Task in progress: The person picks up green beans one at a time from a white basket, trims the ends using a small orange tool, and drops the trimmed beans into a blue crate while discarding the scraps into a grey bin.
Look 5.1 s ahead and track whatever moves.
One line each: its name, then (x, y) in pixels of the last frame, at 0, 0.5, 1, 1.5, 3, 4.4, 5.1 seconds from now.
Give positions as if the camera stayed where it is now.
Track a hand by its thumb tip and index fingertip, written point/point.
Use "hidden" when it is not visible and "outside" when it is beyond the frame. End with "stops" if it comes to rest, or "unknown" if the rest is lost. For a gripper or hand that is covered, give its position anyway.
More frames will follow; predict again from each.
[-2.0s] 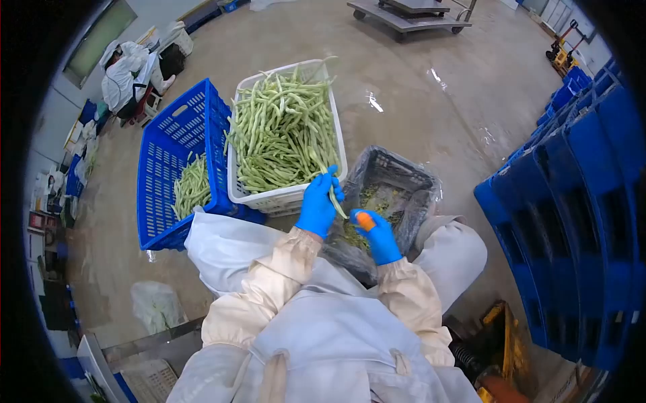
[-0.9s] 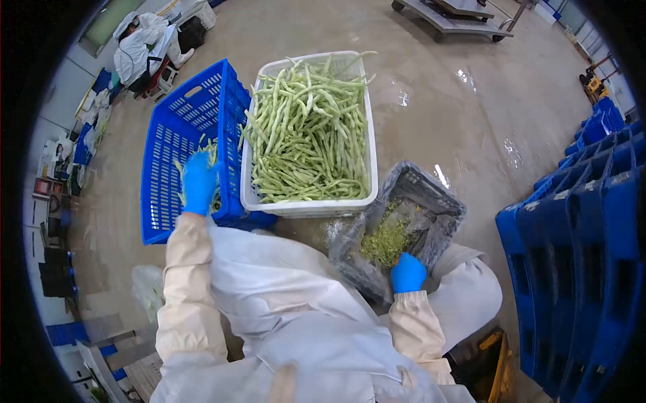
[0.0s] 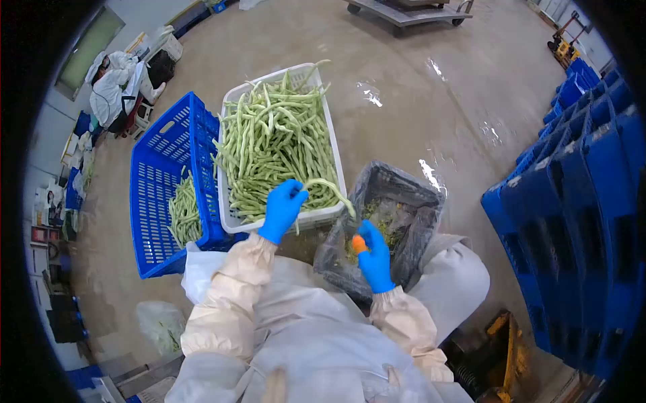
small orange trimming tool: (358, 244) (370, 267) (373, 265) (365, 270) (347, 281) (339, 273) (380, 254)
long curved green bean: (321, 182) (340, 243) (332, 247) (326, 247) (298, 246) (331, 254) hidden
left hand: (305, 194)/(300, 190) (337, 246)/(345, 232) (328, 249)/(332, 238) (324, 251)/(328, 238) (301, 222)/(306, 221) (330, 248)/(334, 248) (187, 194)/(178, 183)
right hand: (356, 238)/(361, 227) (365, 262)/(361, 260) (369, 260)/(364, 258) (361, 267)/(355, 264) (346, 278)/(345, 269) (335, 270)/(335, 261) (379, 259)/(387, 251)

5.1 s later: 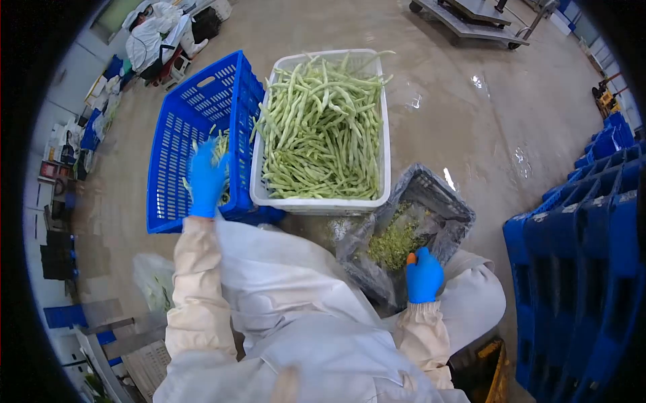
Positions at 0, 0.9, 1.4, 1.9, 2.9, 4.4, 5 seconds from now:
small orange trimming tool: (411, 259) (403, 245) (394, 266) (397, 268) (390, 264) (391, 249) (400, 263)
short green bean: hidden (356, 194) (358, 243) (365, 254) (370, 241) hidden hidden
left hand: (225, 154)/(216, 141) (339, 196)/(337, 191) (344, 241)/(347, 235) (349, 253)/(360, 248) (373, 240)/(375, 233) (348, 193)/(346, 188) (377, 224)/(380, 231)
right hand: (409, 264)/(418, 257) (405, 241)/(413, 224) (392, 262)/(390, 256) (394, 264)/(390, 264) (389, 261)/(388, 257) (391, 245)/(394, 239) (398, 257)/(396, 241)

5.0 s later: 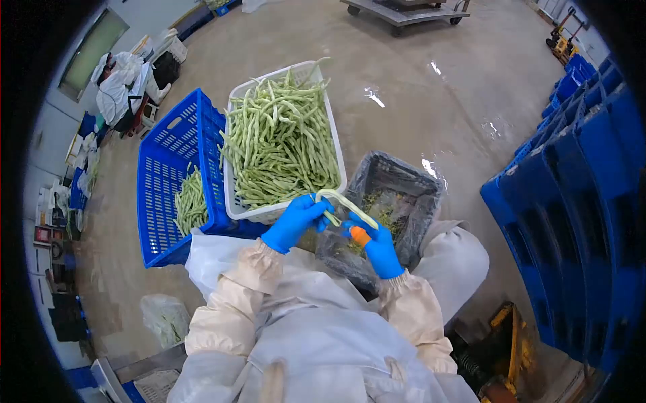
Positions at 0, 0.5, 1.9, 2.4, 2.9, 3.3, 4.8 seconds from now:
small orange trimming tool: (359, 236) (377, 238) (378, 235) (351, 252) (354, 249) (360, 238) (352, 239)
hooked green bean: (339, 197) (330, 210) (321, 225) (313, 233) (319, 217) (327, 221) hidden
left hand: (326, 203)/(333, 210) (314, 219)/(321, 217) (319, 217)/(325, 216) (315, 219)/(322, 224) (321, 217)/(323, 215) (324, 228)/(330, 223) (292, 182)/(291, 188)
right hand: (355, 230)/(352, 217) (374, 232)/(367, 225) (370, 236)/(365, 233) (352, 248)/(343, 237) (347, 246)/(346, 239) (353, 235)/(351, 231) (352, 236)/(355, 229)

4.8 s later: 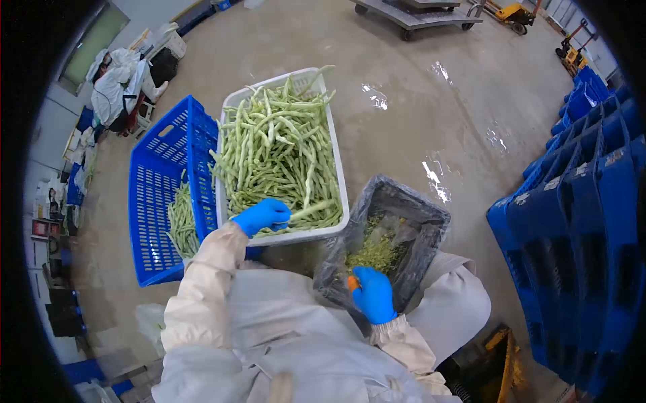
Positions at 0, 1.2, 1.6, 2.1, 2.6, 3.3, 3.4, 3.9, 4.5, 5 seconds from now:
small orange trimming tool: (352, 283) (331, 319) (390, 276) (349, 303) (351, 291) (355, 274) (352, 275) (362, 276) (352, 306) (362, 295)
straight green bean: (303, 213) (344, 244) (321, 277) (312, 291) (270, 272) hidden hidden hidden hidden hidden
long wavy green bean: hidden hidden hidden hidden hidden hidden hidden (303, 244) (292, 284) (324, 279)
left hand: (289, 217)/(288, 223) (334, 256)/(341, 251) (309, 290)/(318, 283) (304, 294)/(312, 284) (253, 255)/(262, 249) (323, 192)/(318, 189) (324, 186)/(318, 186) (293, 248)/(292, 238) (296, 287)/(297, 279) (323, 273)/(328, 267)
right hand: (352, 281)/(356, 273) (333, 312)/(331, 305) (396, 278)/(398, 266) (352, 300)/(342, 290) (344, 289)/(339, 287) (356, 273)/(359, 259) (354, 271)/(357, 257) (359, 270)/(356, 259) (347, 304)/(338, 300) (358, 291)/(350, 289)

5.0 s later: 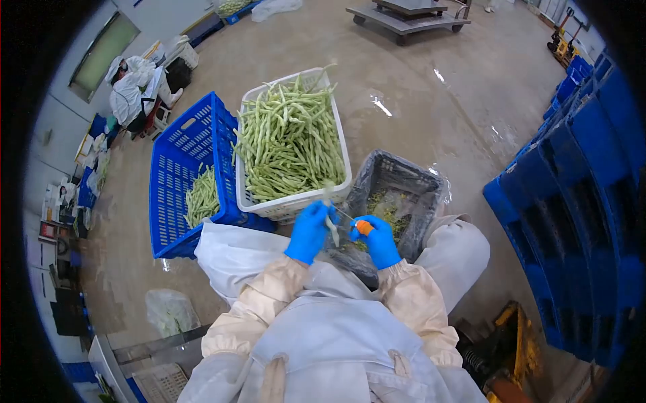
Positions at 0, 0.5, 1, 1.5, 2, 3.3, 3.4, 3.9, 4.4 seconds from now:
small orange trimming tool: (363, 228) (355, 230) (349, 235) (384, 215) (372, 231) (345, 236) (344, 237) (342, 240) (373, 220)
long wavy green bean: (330, 217) (301, 184) (314, 187) (305, 195) hidden hidden hidden hidden hidden
left hand: (328, 209)/(333, 207) (288, 174)/(299, 166) (306, 176)/(313, 169) (298, 207)/(299, 197) (292, 166)/(289, 160) (332, 221)/(336, 218) (332, 220)/(335, 221) (327, 214)/(330, 215) (323, 204)/(326, 213)
right hand: (359, 223)/(353, 223) (354, 222)/(348, 219) (342, 233)/(338, 230) (383, 210)/(382, 208) (377, 225)/(382, 223) (343, 232)/(340, 223) (342, 236)/(340, 228) (340, 237)/(338, 228) (369, 219)/(369, 218)

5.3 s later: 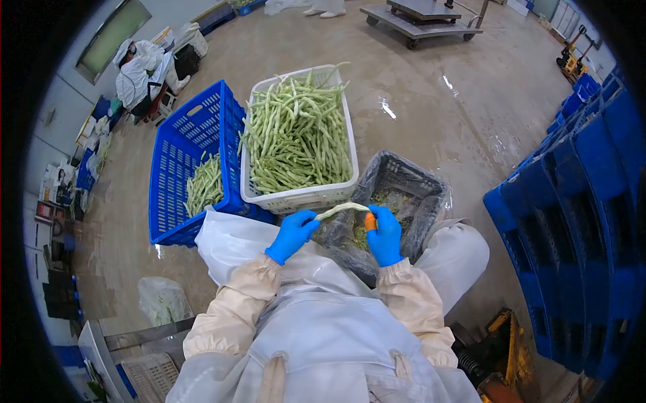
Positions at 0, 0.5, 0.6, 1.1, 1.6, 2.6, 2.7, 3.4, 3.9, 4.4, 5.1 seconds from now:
small orange trimming tool: (370, 222) (366, 229) (373, 225) (356, 223) (360, 214) (353, 226) (353, 226) (357, 227) (364, 220) (374, 220) (362, 218)
curved green bean: (338, 209) (276, 201) (216, 170) hidden hidden hidden hidden hidden hidden hidden hidden
U-shaped green bean: hidden hidden hidden hidden (303, 150) (319, 181) (323, 183) (322, 199) (340, 202) (318, 216) hidden
left hand: (316, 221)/(319, 220) (269, 191)/(278, 192) (213, 176)/(220, 176) (297, 178)/(298, 177) (290, 158)/(290, 153) (313, 171)/(315, 165) (316, 169)/(312, 161) (322, 182)/(326, 180) (341, 193)/(344, 192) (317, 195)/(322, 196) (298, 139)/(298, 139)
right hand: (369, 216)/(371, 208) (361, 227)/(361, 226) (372, 225)/(375, 224) (356, 220)/(360, 215) (359, 211)/(360, 204) (349, 220)/(346, 214) (350, 220)/(347, 212) (358, 220)/(358, 211) (360, 216)/(359, 211) (372, 217)/(369, 215) (363, 216)/(365, 210)

